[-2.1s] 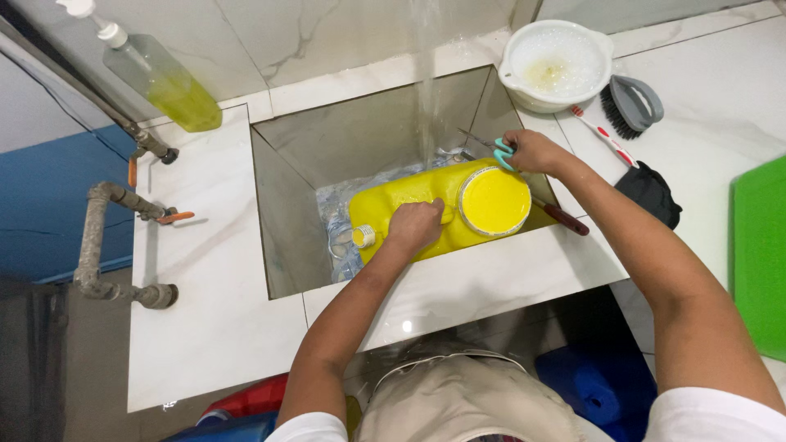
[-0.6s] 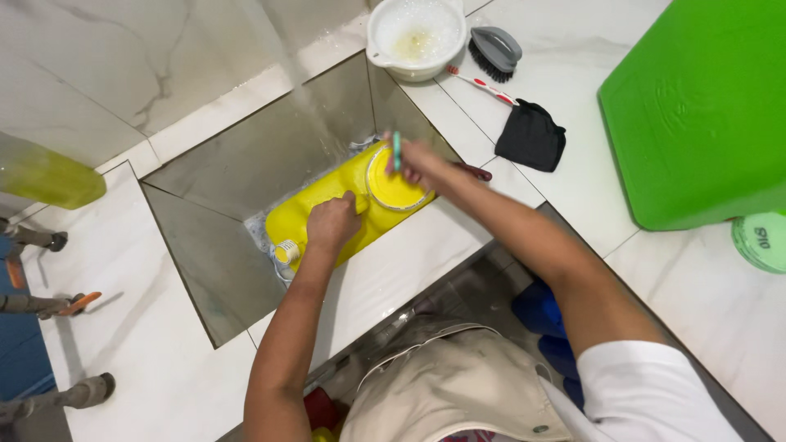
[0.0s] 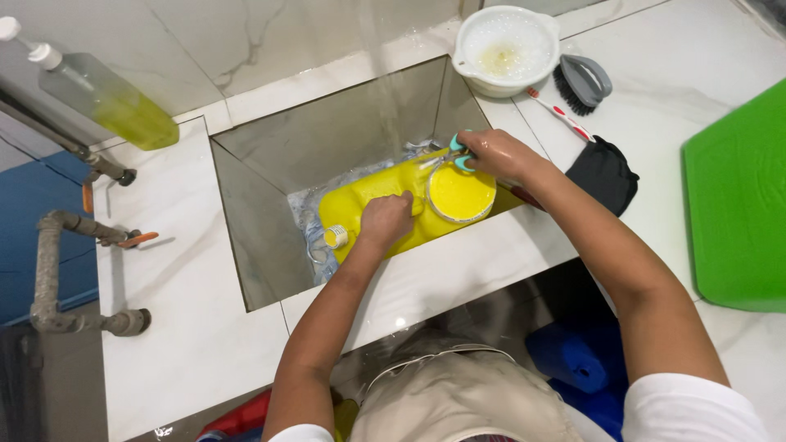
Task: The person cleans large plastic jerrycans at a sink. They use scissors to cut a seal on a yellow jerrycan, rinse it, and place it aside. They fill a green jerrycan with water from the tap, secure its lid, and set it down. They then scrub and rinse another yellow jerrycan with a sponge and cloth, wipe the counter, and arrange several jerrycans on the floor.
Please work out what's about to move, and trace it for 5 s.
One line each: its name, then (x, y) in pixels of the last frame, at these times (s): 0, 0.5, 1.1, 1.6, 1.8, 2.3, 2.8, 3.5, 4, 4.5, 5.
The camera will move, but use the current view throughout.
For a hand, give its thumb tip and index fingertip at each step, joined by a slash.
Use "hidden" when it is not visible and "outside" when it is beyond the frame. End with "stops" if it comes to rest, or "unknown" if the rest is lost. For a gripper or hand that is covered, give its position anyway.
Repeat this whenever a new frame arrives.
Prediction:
yellow jerrycan: (403, 206) (403, 207) (404, 205) (405, 205) (403, 202) (404, 205) (405, 202) (342, 197) (336, 195) (335, 194) (342, 190)
teal-handled scissors: (451, 155) (436, 159) (453, 140) (435, 161) (435, 160) (432, 161) (452, 118) (468, 61) (405, 204) (389, 204) (378, 195)
large clear plastic cap seal: (461, 221) (461, 221) (461, 221) (461, 221) (461, 221) (461, 221) (481, 150) (426, 117) hidden hidden hidden
small white plastic spout seal: (338, 236) (338, 236) (338, 236) (338, 236) (338, 236) (338, 236) (338, 236) (354, 210) (366, 192) (371, 192) (382, 199)
left hand: (404, 213)/(402, 207) (406, 212)/(404, 207) (406, 215)/(406, 209) (409, 218)/(407, 212) (409, 218)/(407, 213) (406, 218)/(407, 212) (409, 216)/(407, 210) (311, 184)/(302, 189) (311, 149)/(315, 154) (320, 157)/(323, 162) (337, 155)/(340, 159)
right hand: (464, 166)/(460, 150) (454, 159)/(450, 147) (461, 153)/(460, 144) (459, 160)/(451, 151) (459, 164)/(449, 153) (452, 163)/(444, 156) (463, 121)/(459, 108) (466, 78)/(473, 69) (412, 194)/(409, 222) (397, 187)/(394, 223) (397, 200)/(396, 183)

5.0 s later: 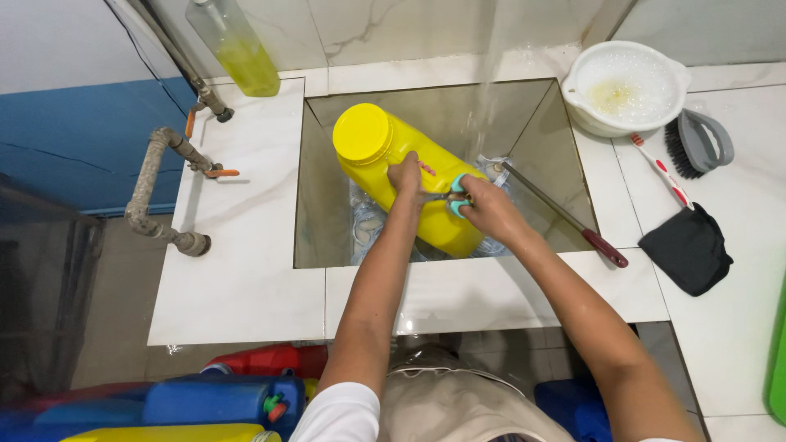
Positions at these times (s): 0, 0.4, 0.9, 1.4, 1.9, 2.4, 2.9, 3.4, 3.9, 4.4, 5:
yellow jerrycan: (415, 182) (416, 179) (411, 188) (420, 192) (489, 217) (482, 215) stops
teal-handled scissors: (450, 196) (469, 177) (528, 189) (616, 183) (636, 191) stops
left hand: (416, 147)/(417, 151) (421, 147)/(420, 150) (399, 143)/(405, 148) (392, 192)/(395, 183) (485, 230)/(488, 217) (459, 121)/(471, 124) (469, 92)/(477, 91) (492, 133)/(494, 133) (605, 201)/(613, 179) (741, 413)/(763, 413) outside
right hand: (461, 207)/(465, 190) (470, 187)/(479, 178) (523, 186)/(530, 173) (623, 183)/(649, 169) (550, 127)/(547, 120) (462, 118)/(456, 118) (463, 108)/(457, 111) (470, 132)/(473, 141) (634, 277)/(651, 253) outside outside

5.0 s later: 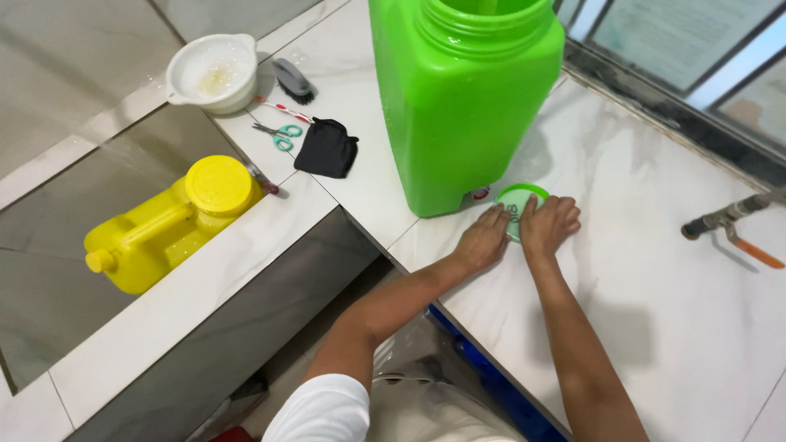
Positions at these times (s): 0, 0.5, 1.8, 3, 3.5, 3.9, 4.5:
white inner lid marked B10: (516, 214) (447, 225) (50, 193) (71, 201) (25, 200) (24, 195) (3, 162)
green screw cap: (522, 209) (529, 224) stops
left hand: (510, 235)/(509, 205) (446, 198)/(457, 229) outside outside outside (46, 179)/(45, 172) (18, 150)/(20, 144)
right hand: (530, 190)/(544, 197) (462, 235)/(461, 216) (58, 171)/(59, 172) (82, 187)/(79, 191) (35, 181)/(33, 187) (17, 173)/(23, 180) outside/(5, 154)

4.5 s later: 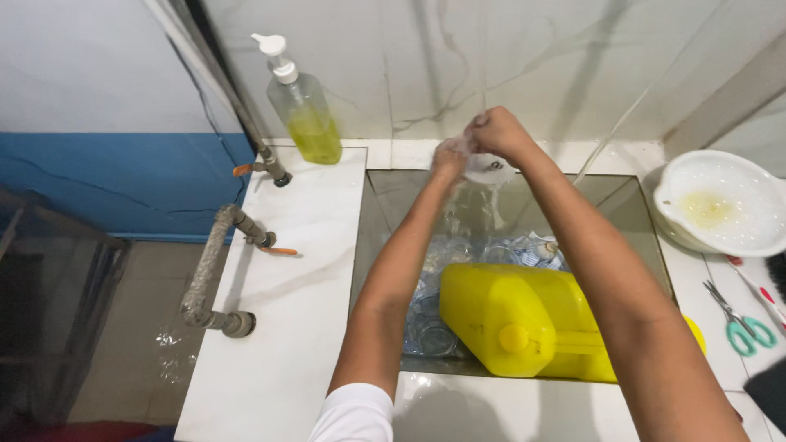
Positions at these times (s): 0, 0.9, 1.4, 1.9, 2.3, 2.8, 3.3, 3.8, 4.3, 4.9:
white inner lid marked B10: (486, 163) (479, 213) (520, 232) outside outside (710, 359) outside outside outside outside
left hand: (475, 139)/(473, 129) (265, 174)/(239, 156) (505, 217)/(513, 219) outside outside (704, 345)/(708, 335) outside outside outside outside
right hand: (468, 133)/(464, 135) (474, 213)/(466, 192) (546, 239)/(535, 215) outside outside outside outside outside outside outside

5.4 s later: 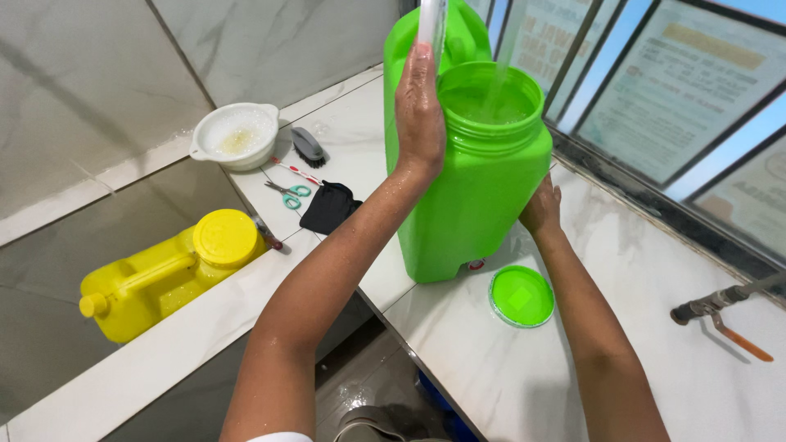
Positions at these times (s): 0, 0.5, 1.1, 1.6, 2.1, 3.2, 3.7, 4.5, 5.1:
white inner lid marked B10: (432, 27) (432, 32) (433, 37) (438, 27) (439, 27) (440, 24) (447, 13) (444, 14) (455, 22)
left hand: (422, 56)/(425, 35) (424, 59)/(425, 36) (427, 58)/(427, 36) (434, 55)/(432, 33) (434, 53)/(434, 29) (432, 53)/(433, 31) (439, 49)/(444, 27) (435, 51)/(438, 30) (442, 53)/(450, 30)
right hand: (506, 188)/(519, 159) (496, 159)/(503, 138) (502, 148)/(503, 125) (494, 147)/(492, 125) (497, 149)/(494, 128) (512, 192)/(531, 161) (500, 158)/(506, 134) (510, 185)/(524, 157) (512, 232)/(530, 221)

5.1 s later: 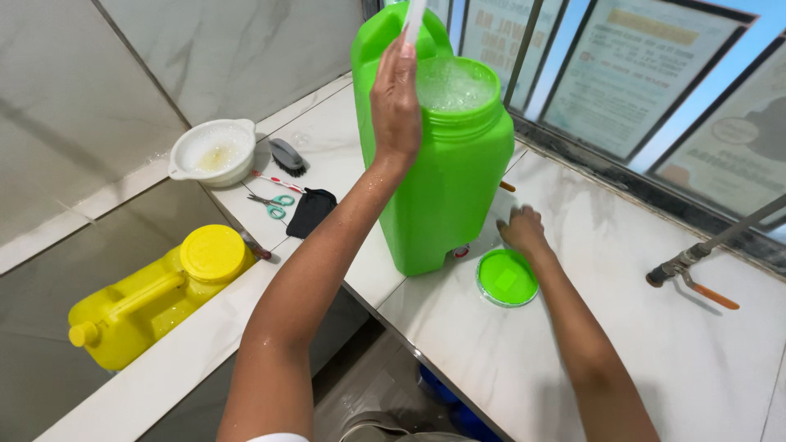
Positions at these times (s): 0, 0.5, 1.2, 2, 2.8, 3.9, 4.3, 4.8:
white inner lid marked B10: (414, 22) (453, 64) (452, 75) (454, 80) (455, 85) hidden hidden hidden
green screw cap: (506, 277) (512, 264) (547, 220) (499, 156) (510, 110) (461, 85) (450, 86) (448, 84)
left hand: (406, 52)/(411, 31) (451, 99)/(463, 74) (488, 133)/(482, 76) (474, 141)/(450, 104) (439, 54)/(451, 10) (425, 101)/(428, 76) (414, 72)/(371, 42) (396, 50)/(395, 57)
right hand: (493, 220)/(509, 208) (518, 279)/(515, 269) (556, 178)/(573, 147) (480, 150)/(484, 99) (515, 98)/(493, 42) (466, 67)/(439, 62) (481, 12)/(435, 51) (525, 51)/(503, 52)

